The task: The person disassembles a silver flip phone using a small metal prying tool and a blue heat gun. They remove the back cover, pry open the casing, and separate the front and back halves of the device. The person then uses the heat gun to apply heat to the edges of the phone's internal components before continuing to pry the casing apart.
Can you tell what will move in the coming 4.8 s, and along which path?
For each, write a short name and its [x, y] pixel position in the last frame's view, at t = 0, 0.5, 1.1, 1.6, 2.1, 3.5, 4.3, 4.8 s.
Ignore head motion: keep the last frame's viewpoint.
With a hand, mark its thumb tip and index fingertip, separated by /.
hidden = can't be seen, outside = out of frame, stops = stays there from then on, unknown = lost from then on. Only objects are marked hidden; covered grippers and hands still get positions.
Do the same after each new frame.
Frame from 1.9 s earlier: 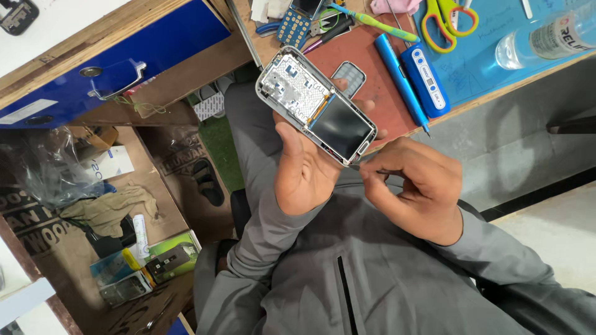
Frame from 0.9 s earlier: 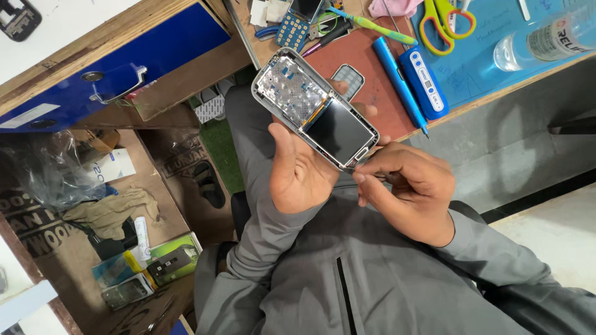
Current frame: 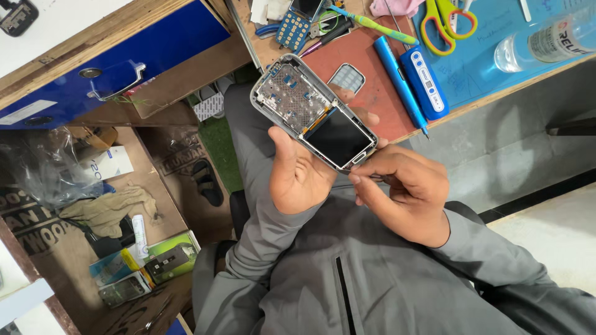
opened silver phone body: [313, 113] [311, 114] [281, 121] [299, 118] [308, 122] [331, 146] stops
blue pen-shaped electric screwdriver: [400, 83] [400, 83] [400, 83] [378, 69] [385, 81] [485, 178] [461, 193] [467, 186]
small metal prying blade: [347, 173] [345, 175] [355, 116] [367, 112] stops
chunky blue heating tool: [425, 83] [425, 83] [425, 83] [405, 69] [409, 80] stops
left hand: [263, 127]/[341, 99] [265, 126]/[340, 99] [257, 127]/[272, 95] [248, 128]/[298, 89] [260, 122]/[310, 91] [278, 145]/[339, 108] [282, 143]/[351, 111] [286, 137]/[352, 115]
right hand: [358, 176]/[358, 170] [358, 179]/[362, 175] [368, 125]/[365, 110] [389, 92]/[401, 77] [384, 82]/[399, 72] [557, 231]/[497, 148] [493, 219]/[468, 145] [484, 207]/[458, 137]

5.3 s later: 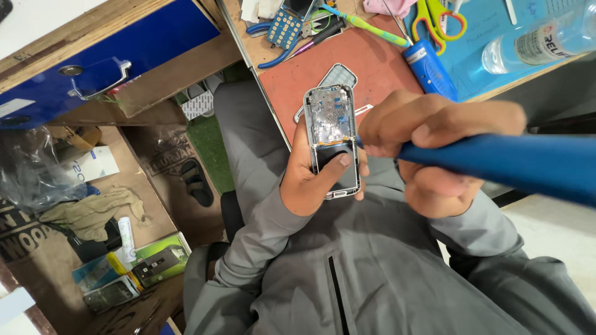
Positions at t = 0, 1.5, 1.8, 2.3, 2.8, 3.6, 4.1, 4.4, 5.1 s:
opened silver phone body: [332, 142] [335, 147] [331, 150] [333, 159] [338, 165] [352, 151] stops
blue pen-shaped electric screwdriver: hidden [475, 139] [479, 115] [469, 84] [475, 86] [489, 175] [482, 199] [480, 204] [474, 221]
left hand: [350, 158]/[336, 104] [349, 164]/[340, 109] [345, 167]/[329, 106] [348, 180]/[335, 124] [352, 188]/[334, 133] [360, 174]/[347, 122] [357, 175]/[347, 126] stops
right hand: [449, 187]/[430, 128] [508, 179]/[458, 106] [587, 137]/[481, 89] [584, 95]/[489, 64] [574, 89]/[488, 59] [592, 221]/[533, 159] [566, 265]/[505, 171] [582, 287]/[455, 182] [531, 287]/[487, 197]

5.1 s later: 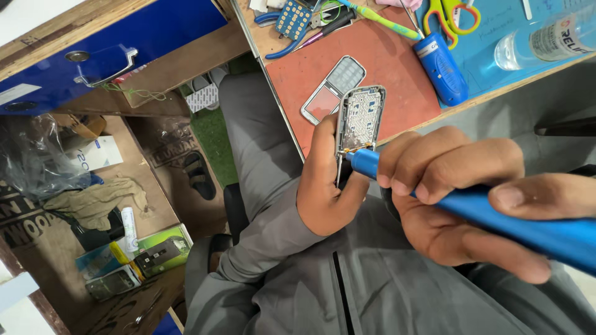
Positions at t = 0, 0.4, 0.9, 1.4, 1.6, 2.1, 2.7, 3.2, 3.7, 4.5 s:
opened silver phone body: [359, 141] [283, 126] [262, 123] [268, 122] [270, 122] [266, 122] [263, 123] [279, 118] stops
silver phone front cover with keypad: [332, 89] [332, 89] [332, 89] [332, 89] [332, 89] [332, 89] [337, 96] [348, 79] [404, 63] [371, 60]
blue pen-shaped electric screwdriver: [484, 207] [532, 98] [388, 58] [383, 60] [385, 57] [389, 63] stops
left hand: [358, 169]/[349, 115] [301, 136]/[278, 109] [273, 139]/[248, 104] [279, 137]/[253, 102] [279, 138]/[254, 102] [277, 138]/[254, 103] [273, 138]/[249, 104] [292, 135]/[267, 97] stops
right hand: [538, 282]/[495, 189] [552, 60]/[551, 38] [396, 71]/[400, 51] [388, 80]/[399, 59] [390, 81]/[401, 58] [379, 81]/[374, 61] [359, 106]/[349, 78] [368, 101]/[362, 96] [389, 91]/[381, 82] [369, 82]/[368, 71]

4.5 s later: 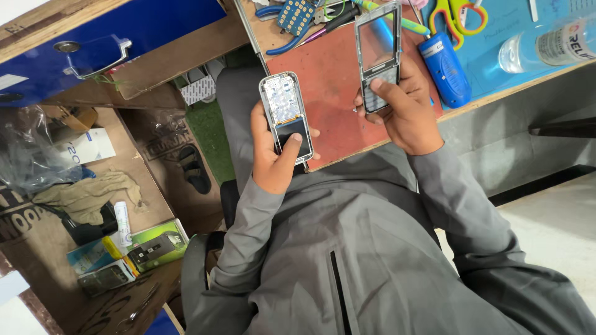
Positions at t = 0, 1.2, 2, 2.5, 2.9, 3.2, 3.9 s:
opened silver phone body: [286, 119] [306, 121] [322, 110] [322, 114] [325, 115] [327, 115] [341, 128]
silver phone front cover with keypad: [380, 61] [352, 84] stops
left hand: [296, 136]/[273, 94] [308, 152]/[295, 96] [321, 138]/[312, 88] [325, 144]/[323, 102] [327, 147]/[330, 108] [329, 146]/[336, 108] [321, 156]/[347, 133]
right hand: [375, 83]/[375, 71] [363, 100]/[369, 88] [329, 147]/[337, 116] [334, 150]/[343, 127] [337, 149]/[347, 126] [339, 148]/[347, 126] [361, 109]/[362, 99]

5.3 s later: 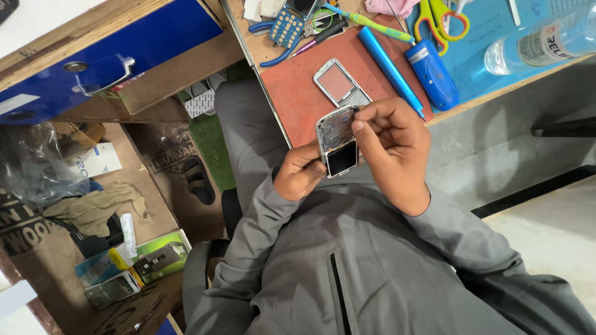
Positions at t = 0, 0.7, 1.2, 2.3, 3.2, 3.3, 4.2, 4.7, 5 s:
opened silver phone body: [338, 141] [298, 137] [247, 127] [270, 128] [319, 141] [322, 141] [328, 140] [331, 146] [332, 147]
silver phone front cover with keypad: [343, 89] [343, 89] [341, 93] [372, 56] stops
small metal prying blade: hidden hidden hidden [348, 117] [348, 115] [348, 114] [350, 123] [357, 130] [357, 130]
left hand: [322, 166]/[345, 149] [278, 147]/[302, 122] [236, 130]/[245, 112] [263, 133]/[272, 115] [308, 145]/[325, 135] [310, 146]/[328, 138] [312, 151]/[320, 146] [311, 155]/[320, 150] [313, 157]/[322, 153]
right hand: [358, 124]/[363, 117] [431, 71]/[425, 66] [349, 130]/[370, 93] [354, 125]/[351, 115] [356, 117]/[359, 109] [354, 118]/[355, 110] [369, 121]/[357, 117] [370, 124]/[357, 124] [376, 124]/[357, 124]

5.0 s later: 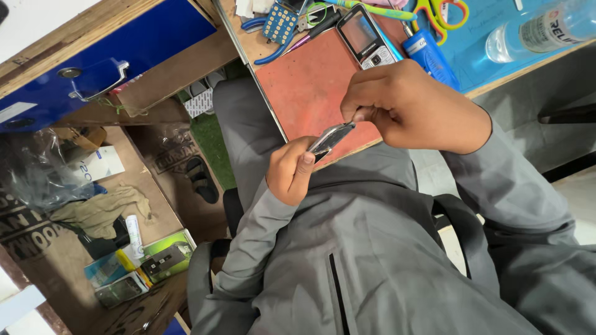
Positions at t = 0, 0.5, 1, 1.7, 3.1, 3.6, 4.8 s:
opened silver phone body: [330, 140] [331, 141] [326, 157] [328, 164] [331, 148] [330, 147] [326, 159]
small metal prying blade: [353, 121] [354, 123] [383, 146] [373, 163] [361, 108] hidden [357, 121]
left hand: [310, 151]/[320, 146] [312, 151]/[321, 147] [328, 184]/[322, 136] [333, 189]/[321, 141] [305, 153]/[338, 134] [309, 157]/[338, 140] [306, 161]/[333, 160]
right hand: [373, 114]/[353, 115] [375, 122]/[355, 117] [403, 133]/[394, 139] [383, 162]/[388, 152] [376, 110]/[371, 105] [369, 113]/[358, 104] [370, 114]/[360, 116]

